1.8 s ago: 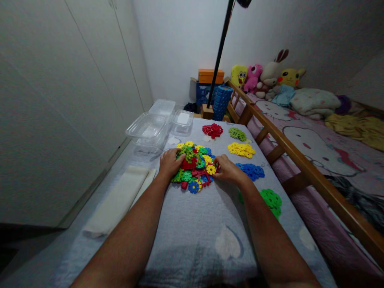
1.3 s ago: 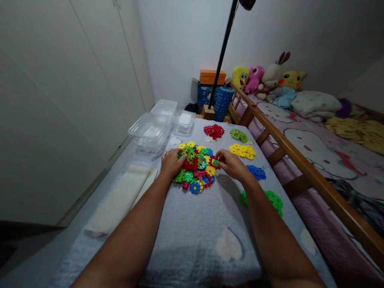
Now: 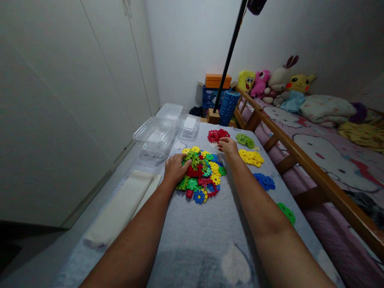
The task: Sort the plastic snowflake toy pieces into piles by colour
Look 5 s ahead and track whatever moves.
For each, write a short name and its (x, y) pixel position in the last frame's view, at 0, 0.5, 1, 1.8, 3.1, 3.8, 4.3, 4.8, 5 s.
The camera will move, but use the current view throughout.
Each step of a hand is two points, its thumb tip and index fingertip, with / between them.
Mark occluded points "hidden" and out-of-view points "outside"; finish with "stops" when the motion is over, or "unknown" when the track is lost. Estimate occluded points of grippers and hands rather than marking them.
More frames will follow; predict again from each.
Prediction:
long red plastic piece: (194, 172) (194, 172) (204, 156) (225, 138) hidden hidden hidden hidden hidden
small red connector: hidden hidden hidden hidden (201, 156) (222, 146) (217, 146) (212, 143) (212, 143)
right hand: (219, 143)/(220, 140) (201, 176)/(203, 175) (210, 160)/(212, 159) (226, 141)/(225, 140) (202, 159)/(198, 156) (219, 147)/(219, 146) (218, 149)/(216, 146) unknown

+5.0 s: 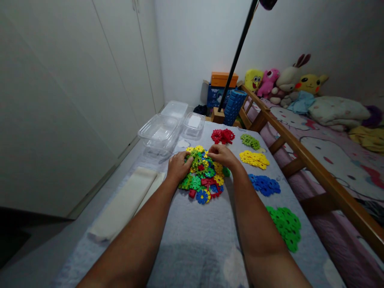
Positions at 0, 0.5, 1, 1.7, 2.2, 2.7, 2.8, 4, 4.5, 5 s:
small red connector: (201, 167) (202, 167) (204, 166) (223, 147) (221, 146) (220, 144) (220, 144) hidden hidden hidden
small red connector: hidden hidden hidden hidden hidden hidden hidden (187, 170) (199, 152) (226, 146)
left hand: (192, 157)/(192, 155) (191, 158)/(191, 155) (191, 159)/(191, 155) (191, 159)/(191, 155) (191, 159)/(191, 155) (191, 159)/(191, 155) (191, 159)/(191, 155) (178, 150)/(182, 150) unknown
right hand: (211, 152)/(210, 152) (199, 168)/(204, 168) (203, 163)/(204, 164) (222, 149)/(223, 146) (222, 152)/(218, 149) (220, 153)/(217, 146) (221, 152)/(217, 147) (192, 169)/(186, 167) (200, 156)/(197, 153) (226, 150)/(225, 146)

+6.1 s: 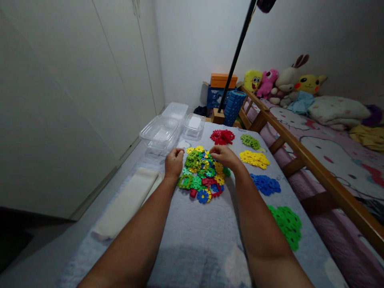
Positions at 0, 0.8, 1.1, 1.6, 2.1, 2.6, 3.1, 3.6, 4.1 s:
small red ring piece: hidden hidden hidden hidden hidden hidden (202, 175) (204, 169) (215, 149)
right hand: (212, 156)/(210, 156) (212, 172)/(210, 167) (211, 171)/(207, 164) (209, 163)/(207, 159) (213, 168)/(210, 170) (206, 178)/(203, 176) (207, 177)/(205, 179) (209, 170)/(207, 170) (219, 153)/(219, 152)

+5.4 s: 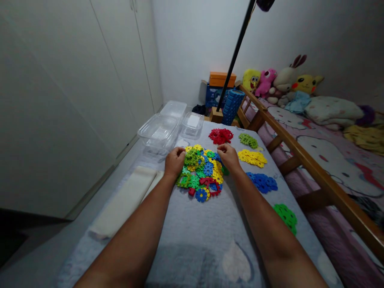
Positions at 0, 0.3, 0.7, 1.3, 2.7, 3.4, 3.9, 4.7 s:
red plastic block piece: (203, 182) (203, 182) (204, 181) (204, 183) (228, 146) hidden hidden hidden
red plastic rod: hidden hidden hidden hidden (206, 181) (206, 181) (206, 184) (218, 155)
right hand: (218, 151)/(217, 150) (213, 175)/(212, 174) (203, 185)/(198, 178) (203, 186)/(202, 184) (226, 150)/(226, 143) (209, 186)/(207, 184) (209, 184)/(209, 185) (219, 158)/(219, 160)

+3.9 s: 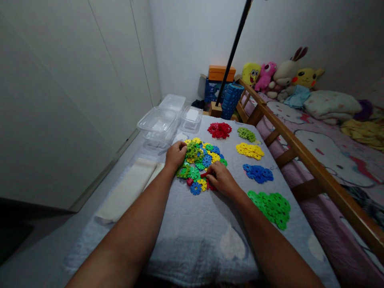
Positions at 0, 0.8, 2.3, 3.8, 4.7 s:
red plastic rod: (205, 174) (216, 147) hidden hidden hidden
red square frame piece: (213, 181) (213, 181) (213, 183) (220, 132) (219, 131)
right hand: (208, 175)/(208, 176) (218, 150)/(217, 153) (215, 173)/(215, 173) (221, 135)/(226, 133) (222, 143)/(224, 140)

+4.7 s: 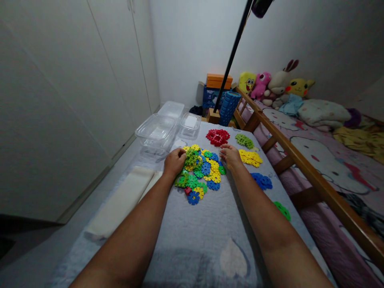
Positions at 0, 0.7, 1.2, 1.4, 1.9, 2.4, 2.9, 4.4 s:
red cube connector: (188, 191) (188, 190) (202, 168) (213, 155) (219, 140) (219, 138) hidden hidden
right hand: (221, 150)/(222, 147) (186, 195)/(190, 188) (203, 172)/(201, 168) (212, 158)/(212, 155) (218, 142)/(218, 139) (218, 141)/(218, 138) (216, 159)/(213, 156) unknown

